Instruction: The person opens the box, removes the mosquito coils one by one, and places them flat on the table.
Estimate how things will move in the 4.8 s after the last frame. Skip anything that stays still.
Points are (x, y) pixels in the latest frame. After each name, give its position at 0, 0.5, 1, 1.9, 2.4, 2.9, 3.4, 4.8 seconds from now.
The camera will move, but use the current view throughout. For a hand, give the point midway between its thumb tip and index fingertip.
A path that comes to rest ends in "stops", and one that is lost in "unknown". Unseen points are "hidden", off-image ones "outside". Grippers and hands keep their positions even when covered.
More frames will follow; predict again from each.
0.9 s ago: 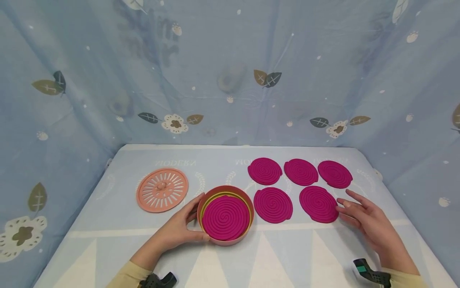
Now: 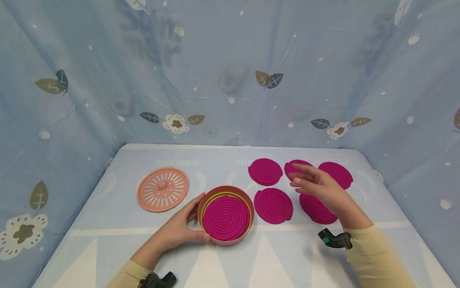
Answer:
right hand: (292, 175) (260, 179) (240, 186) (223, 197) (222, 198) (223, 195) (227, 193) (230, 205)

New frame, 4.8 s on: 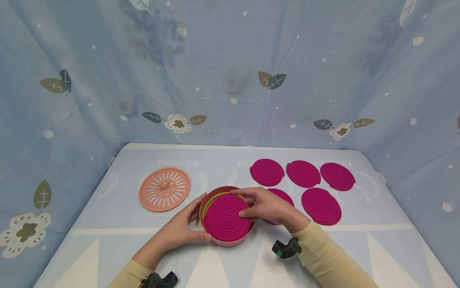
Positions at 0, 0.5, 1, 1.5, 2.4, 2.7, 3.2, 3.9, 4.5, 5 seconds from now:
magenta spiral mosquito coil: (227, 217) (231, 211) (244, 202) (259, 200) (294, 198) (304, 199) (324, 201) (340, 202) (356, 205) (364, 207)
right hand: (232, 205) (237, 200) (251, 192) (268, 191) (305, 192) (316, 193) (337, 196) (355, 199) (371, 203) (380, 207)

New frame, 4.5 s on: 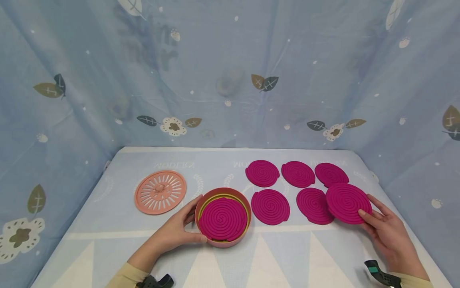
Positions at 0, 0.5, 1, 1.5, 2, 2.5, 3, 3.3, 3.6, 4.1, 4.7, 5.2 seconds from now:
magenta spiral mosquito coil: (349, 203) (357, 206) (358, 209) stops
right hand: (363, 201) (373, 206) (372, 209) (381, 210) (386, 210) (386, 209) (386, 208) (385, 205) (368, 195) (315, 176) (270, 180) (235, 192)

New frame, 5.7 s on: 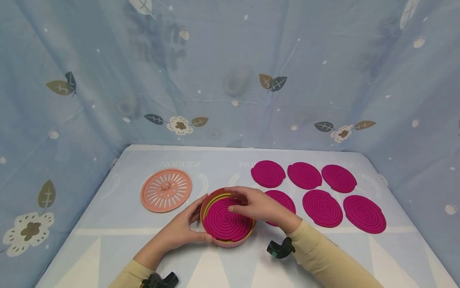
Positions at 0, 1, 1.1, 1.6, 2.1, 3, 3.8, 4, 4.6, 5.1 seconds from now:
magenta spiral mosquito coil: (228, 219) (228, 219) (228, 219) (230, 220) (228, 219) (230, 217) (245, 209) (247, 208) (258, 209) (273, 211)
right hand: (223, 200) (226, 197) (227, 196) (236, 200) (238, 205) (241, 207) (258, 201) (261, 200) (271, 201) (287, 204)

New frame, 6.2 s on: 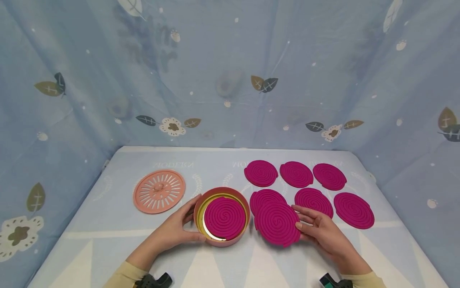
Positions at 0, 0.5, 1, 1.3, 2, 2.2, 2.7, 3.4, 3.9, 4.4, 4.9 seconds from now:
magenta spiral mosquito coil: (277, 224) (281, 232) (281, 242) (281, 248) stops
right hand: (293, 216) (295, 223) (293, 230) (291, 234) (294, 236) (297, 235) (299, 234) (299, 233) (302, 222) (282, 200) (247, 192)

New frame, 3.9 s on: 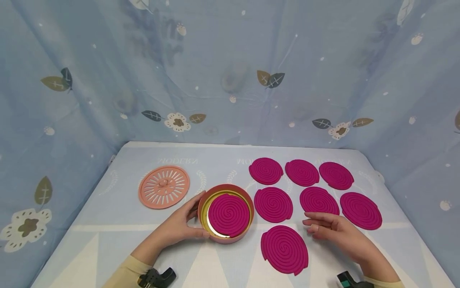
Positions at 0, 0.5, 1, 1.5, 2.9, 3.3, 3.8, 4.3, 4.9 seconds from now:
right hand: (307, 222) (287, 199) (252, 191) (225, 194) (216, 191) stops

